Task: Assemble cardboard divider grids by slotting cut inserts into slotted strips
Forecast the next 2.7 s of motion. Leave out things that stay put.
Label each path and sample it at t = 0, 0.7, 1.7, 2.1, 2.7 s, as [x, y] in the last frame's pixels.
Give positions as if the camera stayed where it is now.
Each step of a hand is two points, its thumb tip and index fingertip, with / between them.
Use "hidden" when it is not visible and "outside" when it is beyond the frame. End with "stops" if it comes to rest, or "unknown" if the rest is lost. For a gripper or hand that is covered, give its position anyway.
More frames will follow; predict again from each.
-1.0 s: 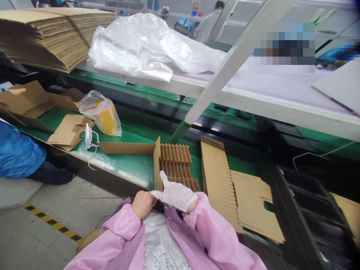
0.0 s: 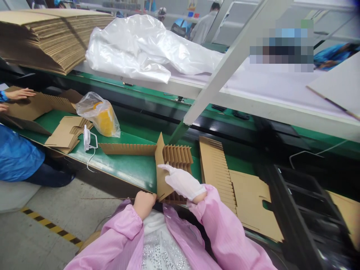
right hand: [173, 179]/[161, 169] [163, 177]/[165, 165] [165, 177]/[164, 172] [163, 177]/[162, 172] [153, 168]/[158, 158]

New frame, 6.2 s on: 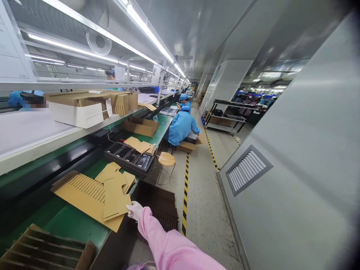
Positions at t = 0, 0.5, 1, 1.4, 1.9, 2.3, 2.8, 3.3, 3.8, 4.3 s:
notched cardboard insert: [115, 199] [106, 220] [116, 248] outside outside hidden hidden outside outside outside
right hand: [124, 205]/[126, 205] [122, 212]/[122, 214] [131, 259]/[134, 254] outside outside outside outside outside outside outside

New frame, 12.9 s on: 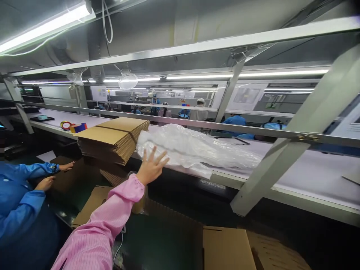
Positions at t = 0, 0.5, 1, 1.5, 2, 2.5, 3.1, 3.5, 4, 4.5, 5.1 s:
notched cardboard insert: hidden hidden hidden [226, 267] [208, 255] [206, 252] [201, 252] [201, 253] [202, 255] [200, 253] [201, 256]
cardboard divider grid with slotted strips: [183, 240] [183, 240] [183, 240] [204, 251] [233, 269] [231, 267] [227, 265] outside stops
left hand: [160, 167]/[169, 159] [108, 157]/[109, 155] [123, 175]/[114, 165] outside outside outside outside outside outside outside outside

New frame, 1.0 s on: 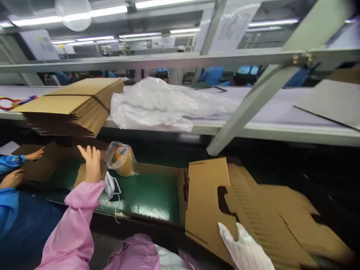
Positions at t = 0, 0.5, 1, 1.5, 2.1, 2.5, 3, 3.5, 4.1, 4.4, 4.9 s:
notched cardboard insert: hidden [202, 195] [188, 192] [187, 191] [183, 191] [183, 192] stops
cardboard divider grid with slotted strips: [181, 195] [185, 193] [208, 198] [207, 197] [204, 197] [206, 200] stops
left hand: [99, 151]/[84, 142] [172, 222]/[181, 215] [170, 227]/[179, 225] [170, 228]/[177, 224] [170, 227]/[177, 225] [170, 229]/[177, 225] [169, 229]/[177, 225] stops

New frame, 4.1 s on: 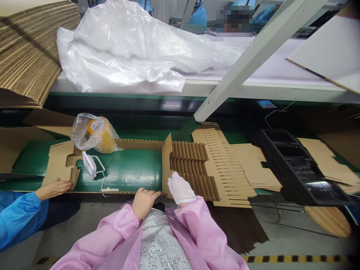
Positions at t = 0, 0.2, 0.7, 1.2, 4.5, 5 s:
right hand: [172, 179]/[172, 179] [172, 178]/[171, 178] [171, 174]/[174, 178] [165, 178]/[168, 184] unknown

